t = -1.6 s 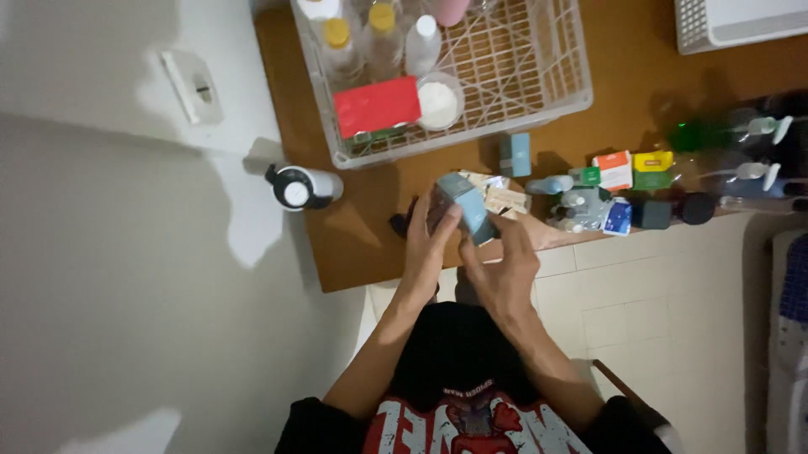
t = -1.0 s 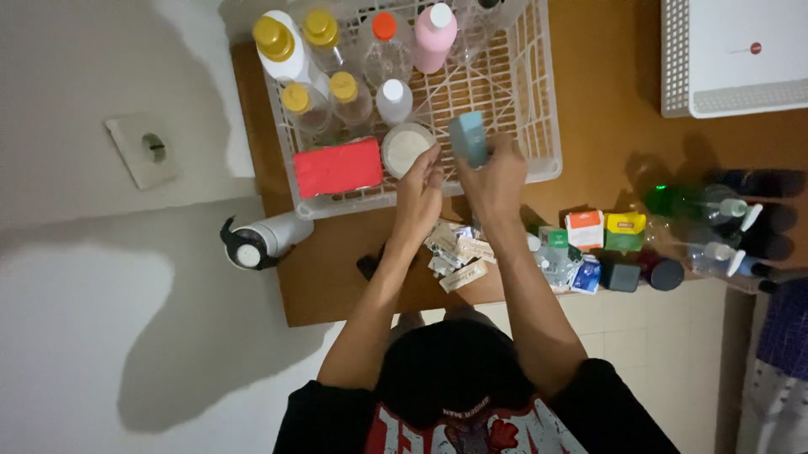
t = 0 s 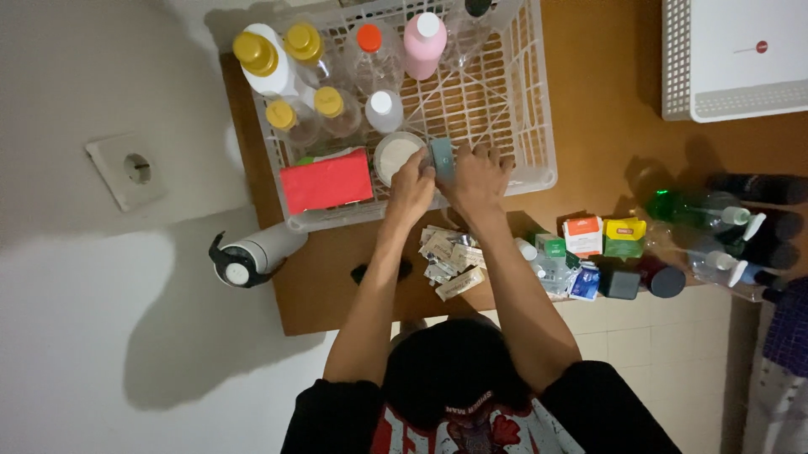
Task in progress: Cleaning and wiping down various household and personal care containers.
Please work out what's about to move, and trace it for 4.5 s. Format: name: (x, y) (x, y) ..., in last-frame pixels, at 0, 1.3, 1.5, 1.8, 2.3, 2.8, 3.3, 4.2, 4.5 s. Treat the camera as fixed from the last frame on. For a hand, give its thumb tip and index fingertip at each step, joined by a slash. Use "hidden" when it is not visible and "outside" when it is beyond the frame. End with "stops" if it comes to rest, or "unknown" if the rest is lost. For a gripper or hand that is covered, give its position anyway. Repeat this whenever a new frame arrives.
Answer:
green pump bottle: (689, 208) (689, 208) (689, 208) (689, 208) (692, 194) (724, 187) (608, 273) (343, 371) (346, 369)
dark wiping cloth: (366, 271) (366, 271) (366, 271) (366, 271) (366, 271) (366, 271) (366, 271) (390, 264) (389, 267)
left hand: (429, 168)/(421, 148) (601, 347)/(608, 324) (659, 303)/(674, 282) (707, 231)/(729, 199) (703, 212)/(735, 176) (740, 217)/(768, 170) (625, 318)/(633, 262) (322, 422)/(328, 370) (330, 419)/(326, 373)
right hand: (435, 174)/(467, 150) (647, 357)/(656, 350) (738, 328)/(761, 318) (782, 237)/outside (745, 213)/(767, 188) (773, 216)/outside (674, 378)/(771, 310) (372, 327)/(372, 294) (383, 309)/(379, 297)

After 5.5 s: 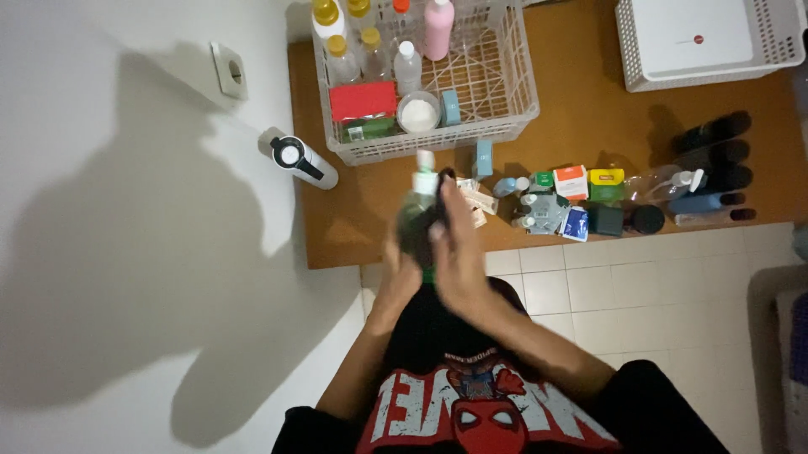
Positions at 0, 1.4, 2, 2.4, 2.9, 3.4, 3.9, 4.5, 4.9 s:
green pump bottle: (418, 227) (442, 254) (420, 217) (408, 208) (427, 221) (450, 246) (419, 210) (392, 203) (440, 248)
dark wiping cloth: (441, 202) (445, 199) (445, 206) (434, 198) (461, 237) (453, 200) (432, 237) (454, 245) (437, 200)
left hand: (425, 228)/(420, 201) (416, 231)/(453, 235) (417, 223)/(430, 207) (377, 208)/(418, 198) (422, 233)/(405, 201) (417, 208)/(446, 211) (387, 205)/(423, 188) (396, 210)/(363, 186) (405, 212)/(435, 207)
right hand: (446, 223)/(452, 187) (438, 200)/(434, 184) (442, 233)/(440, 196) (431, 233)/(447, 190) (465, 229)/(445, 221) (449, 186)/(437, 189) (431, 252)/(439, 203) (459, 239)/(440, 241) (437, 187)/(443, 168)

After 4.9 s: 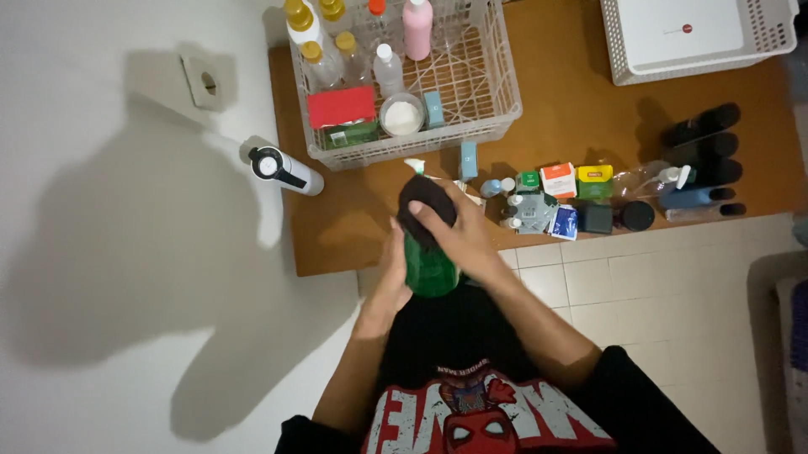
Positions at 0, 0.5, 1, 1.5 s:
green pump bottle: (429, 256) (383, 214) (380, 230) (348, 235)
dark wiping cloth: (425, 207) (407, 241) (437, 233) (379, 229)
left hand: (392, 221)/(423, 214) (348, 216)/(401, 198) (368, 234)/(366, 212) (328, 238)/(342, 225)
right hand: (421, 198)/(427, 177) (395, 283)/(386, 249) (443, 246)/(435, 232) (385, 260)/(383, 226)

